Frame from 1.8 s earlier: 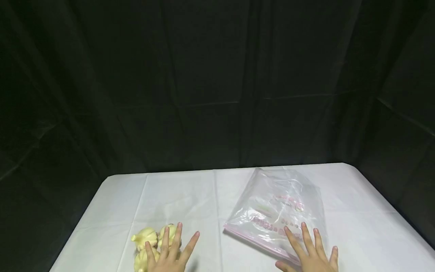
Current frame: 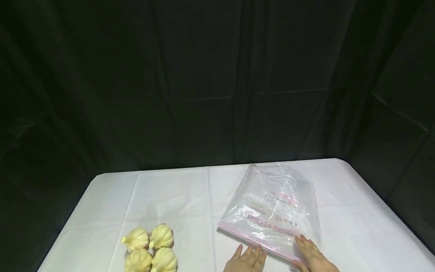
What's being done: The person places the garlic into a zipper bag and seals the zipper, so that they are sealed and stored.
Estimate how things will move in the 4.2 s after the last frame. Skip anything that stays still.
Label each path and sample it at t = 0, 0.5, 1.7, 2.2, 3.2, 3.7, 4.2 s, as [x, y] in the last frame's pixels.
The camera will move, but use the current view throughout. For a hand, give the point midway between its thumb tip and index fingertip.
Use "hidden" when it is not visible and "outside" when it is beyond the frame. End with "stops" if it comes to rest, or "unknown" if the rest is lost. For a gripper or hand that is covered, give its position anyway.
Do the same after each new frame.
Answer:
left hand: [274, 260] [280, 260] [286, 237] [284, 240] stops

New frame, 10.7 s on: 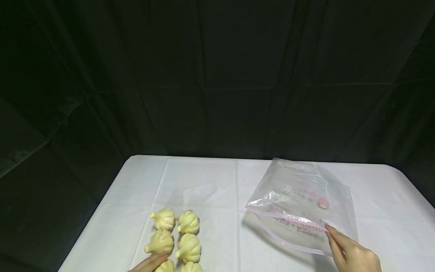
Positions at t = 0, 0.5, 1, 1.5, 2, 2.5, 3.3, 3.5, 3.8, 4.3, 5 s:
garlic bulb: hidden [164, 268] [165, 268] [166, 267] [176, 266] [187, 264] [218, 266] [224, 265] [233, 265] [250, 266] [271, 267]

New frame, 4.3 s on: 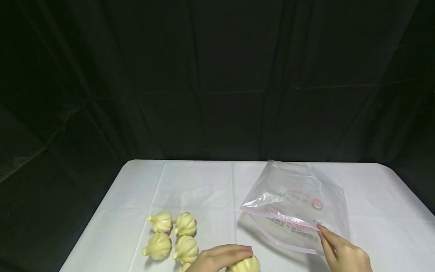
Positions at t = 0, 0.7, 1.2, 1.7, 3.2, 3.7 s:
garlic bulb: [244, 265] [265, 265] [277, 261] [280, 251] [291, 240] [294, 235]
left hand: [256, 260] [275, 259] [286, 254] [289, 243] [298, 235] [303, 229]

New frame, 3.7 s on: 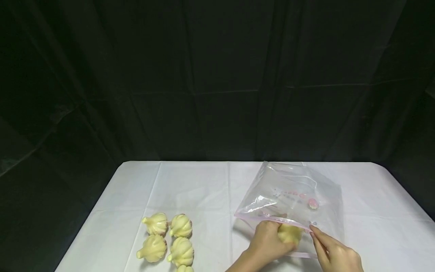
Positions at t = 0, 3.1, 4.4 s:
garlic bulb: [289, 235] hidden [275, 214]

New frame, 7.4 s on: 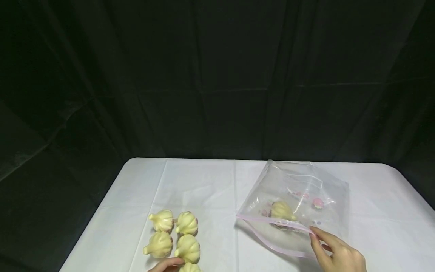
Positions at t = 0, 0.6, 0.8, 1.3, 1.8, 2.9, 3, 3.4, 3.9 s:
garlic bulb: [190, 268] [191, 269] [191, 270] [195, 269] [199, 270] [234, 265] [239, 264] [256, 257] [269, 249]
left hand: [192, 261] [203, 261] [205, 261] [211, 265] [214, 269] [248, 257] [253, 255] [268, 250] [277, 243]

